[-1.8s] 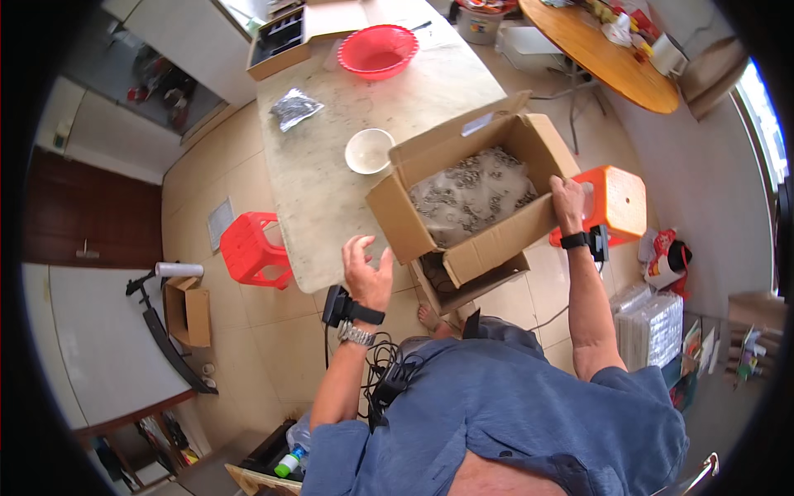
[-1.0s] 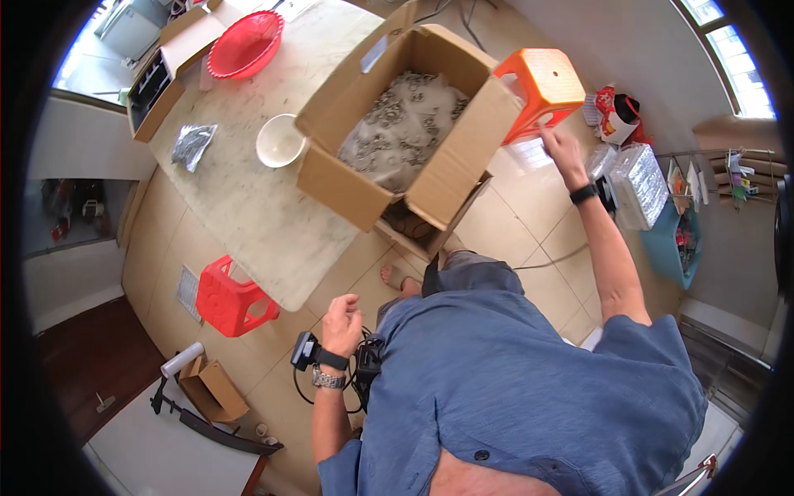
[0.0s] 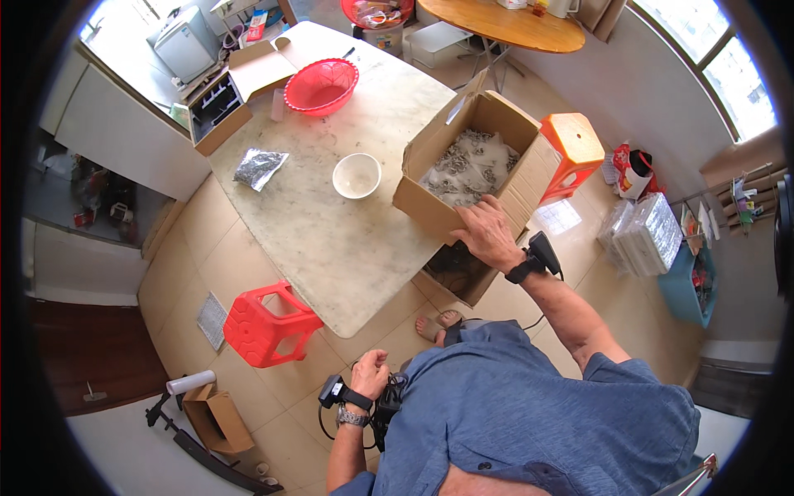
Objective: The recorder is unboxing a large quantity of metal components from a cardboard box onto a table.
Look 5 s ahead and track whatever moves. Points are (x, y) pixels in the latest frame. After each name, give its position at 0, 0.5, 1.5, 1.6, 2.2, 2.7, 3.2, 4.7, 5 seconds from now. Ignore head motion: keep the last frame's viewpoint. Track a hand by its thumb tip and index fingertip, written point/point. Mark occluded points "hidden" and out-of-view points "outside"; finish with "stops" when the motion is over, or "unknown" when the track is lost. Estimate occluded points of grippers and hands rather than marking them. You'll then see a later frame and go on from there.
small white bowl: (357, 176) (357, 176) (357, 176) (357, 176) (345, 152) (345, 131) (372, 114) stops
bunch of white plastic bags: (470, 167) (470, 169) (463, 164) (462, 164) (460, 167) (460, 166) (457, 160) (462, 194) (465, 195)
left hand: (383, 363)/(383, 354) (390, 344)/(387, 333) (360, 208)/(352, 214) (362, 200)/(355, 207) (346, 178)/(347, 174) (342, 154)/(345, 154) (366, 132)/(371, 142) (397, 145)/(398, 170) (397, 150)/(393, 179)
right hand: (456, 235)/(460, 211) (457, 233)/(458, 211) (448, 222)/(449, 199) (448, 224)/(449, 202) (449, 233)/(447, 208) (448, 235)/(447, 211) (439, 234)/(440, 212) (499, 170)/(503, 168) (507, 173)/(506, 174)

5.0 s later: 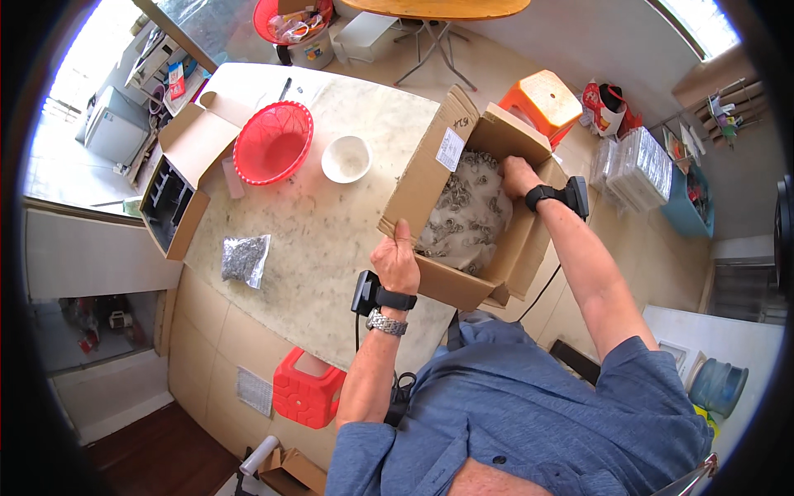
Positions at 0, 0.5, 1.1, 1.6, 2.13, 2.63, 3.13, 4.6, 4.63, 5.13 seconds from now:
large brown cardboard box: (471, 205) (462, 222) (462, 223) (461, 222) (461, 223) (463, 227) (480, 242) stops
bunch of white plastic bags: (469, 213) (458, 208) (455, 195) (451, 215) (473, 220) (469, 216) (460, 189) (395, 215) (394, 216) (393, 206)
left hand: (401, 221)/(405, 249) (399, 274)/(405, 293) (403, 276)/(403, 271) (400, 275)/(401, 273) (401, 277)/(403, 273) (409, 284)/(406, 283) (466, 276)/(438, 230) (363, 258)/(343, 239) (362, 259)/(342, 239) (358, 253)/(338, 233)
right hand: (508, 181)/(506, 182) (483, 218)/(477, 217) (471, 199)/(473, 191) (468, 232)/(470, 229) (491, 221)/(484, 223) (500, 201)/(487, 191) (492, 248)/(481, 229) (481, 238)/(489, 239) (482, 237)/(488, 238) (483, 217)/(478, 218)

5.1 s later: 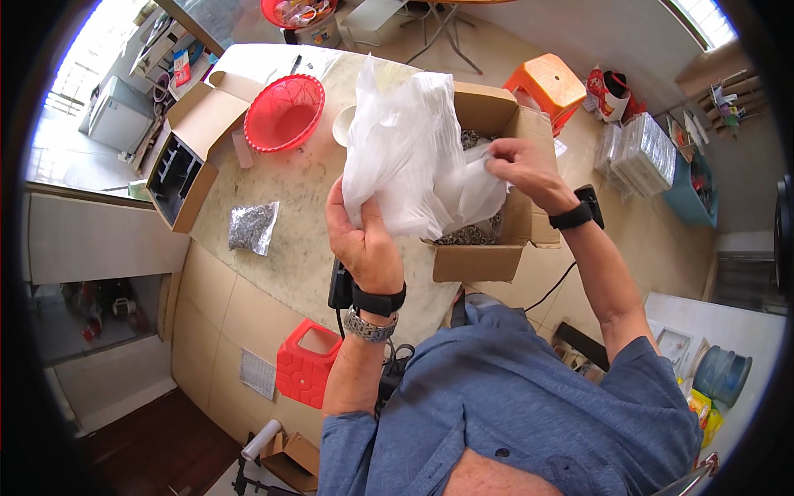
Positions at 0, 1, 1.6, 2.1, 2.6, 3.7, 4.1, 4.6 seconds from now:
bunch of white plastic bags: (403, 155) (464, 160) (428, 163) (383, 172) (351, 193) (394, 185) (384, 169) (385, 180)
left hand: (370, 194)/(350, 177) (469, 200)/(420, 146) (419, 186)/(404, 158) (359, 191)/(341, 172) (325, 218)/(308, 200) (384, 208)/(365, 186) (403, 208)/(380, 183) (384, 208)/(357, 184)
right hand: (489, 170)/(485, 173) (486, 162)/(474, 155) (481, 160)/(473, 150) (482, 165)/(484, 158) (480, 158)/(481, 158) (470, 146)/(461, 141) (416, 214)/(400, 193) (479, 160)/(475, 146)

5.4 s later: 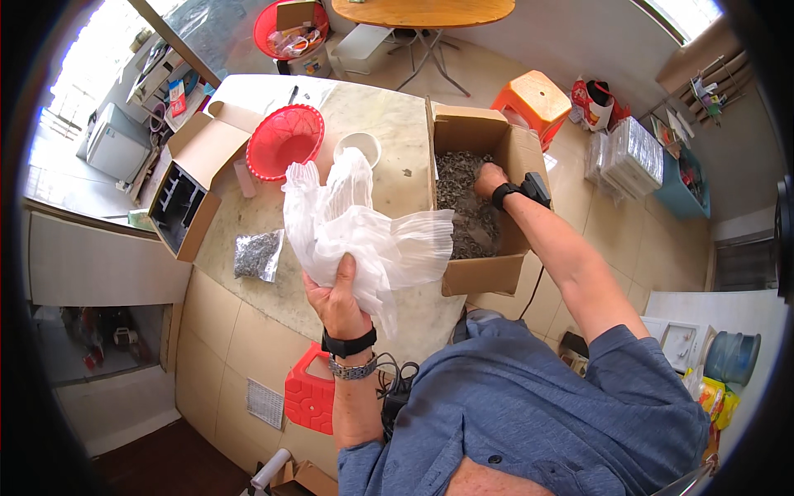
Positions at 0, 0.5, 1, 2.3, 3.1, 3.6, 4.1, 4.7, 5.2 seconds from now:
large brown cardboard box: (484, 198) (484, 198) (484, 198) (484, 198) (484, 198) (484, 198) (478, 199) (457, 205) (475, 213)
bunch of white plastic bags: (354, 233) (349, 236) hidden (343, 236) (344, 235) (348, 235) (332, 253) (338, 268) (372, 242)
single translucent white plastic bag: (484, 186) (482, 186) (480, 176) (463, 174) (459, 165) (468, 173) (472, 173) (466, 182) (479, 197)
right hand: (482, 184)/(482, 181) (480, 182)/(482, 179) (472, 183)/(478, 182) (459, 174)/(461, 171) (463, 160)/(458, 164) (470, 171)/(472, 170) (516, 149)/(526, 143) (515, 173)/(506, 170) (528, 199)/(503, 201)

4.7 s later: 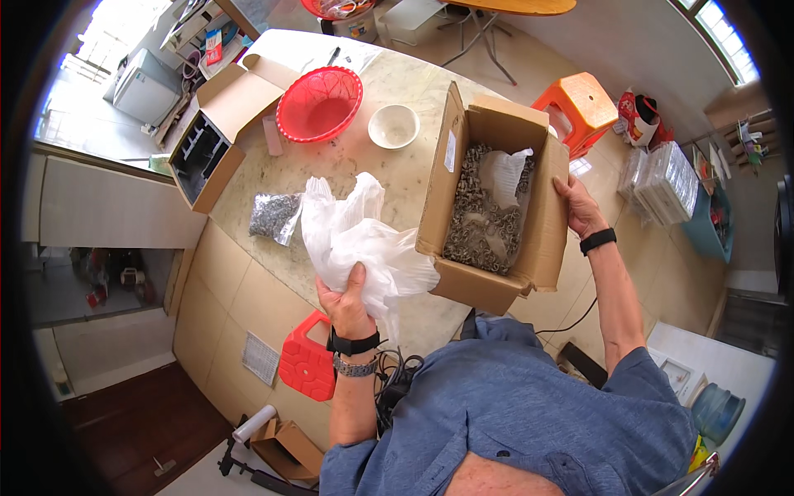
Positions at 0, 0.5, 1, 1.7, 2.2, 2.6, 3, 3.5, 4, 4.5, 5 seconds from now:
large brown cardboard box: (493, 201) (505, 212) (518, 216) (501, 215) (499, 241) (502, 256) (499, 258) (465, 237) stops
bunch of white plastic bags: (357, 246) (397, 225) (426, 226) (409, 242) (411, 278) (407, 297) (398, 291) (352, 274) (335, 277) (325, 264) (378, 253)
single translucent white plastic bag: (504, 175) (514, 193) (517, 192) (516, 194) (526, 226) (530, 241) (527, 240) (441, 198) (419, 203) (400, 212) hidden
left hand: (361, 265)/(335, 249) (409, 267)/(382, 244) (444, 278)/(409, 246) (433, 260)/(408, 244) (433, 294)/(414, 277) (426, 307)/(414, 292) (407, 292)/(401, 283) (369, 285)/(348, 282) (350, 288)/(328, 283) (344, 294)/(326, 280) (393, 311)/(369, 282)
right hand: (557, 178)/(547, 171) (563, 206)/(537, 202) (543, 189)/(518, 188) (552, 180)/(531, 182) (554, 221)/(536, 225) (562, 235)/(549, 240) (574, 233)/(567, 236) (536, 198)/(548, 201) (526, 192)/(541, 192) (505, 222)/(526, 195) (381, 319)/(390, 267)

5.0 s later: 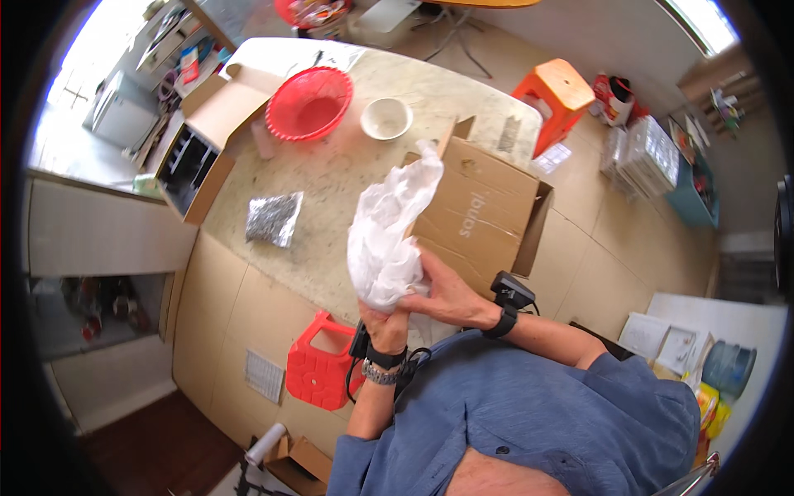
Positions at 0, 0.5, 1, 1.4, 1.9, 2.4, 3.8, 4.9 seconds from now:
bunch of white plastic bags: (390, 236) (420, 239) (555, 208) (613, 188) (563, 139) (520, 133) (476, 125) (496, 127)
left hand: (410, 294)/(382, 267) (438, 305)/(404, 274) (502, 292)/(475, 239) (476, 278)/(458, 238) (468, 283)/(452, 249) (459, 291)/(441, 259) (424, 285)/(406, 269) (406, 266)/(393, 251)
right hand: (401, 300)/(402, 249) (425, 304)/(414, 272) (554, 229)/(547, 216) (616, 190)/(608, 183) (550, 148)/(549, 142) (521, 145)/(519, 143) (486, 156)/(495, 144) (522, 165)/(532, 146)

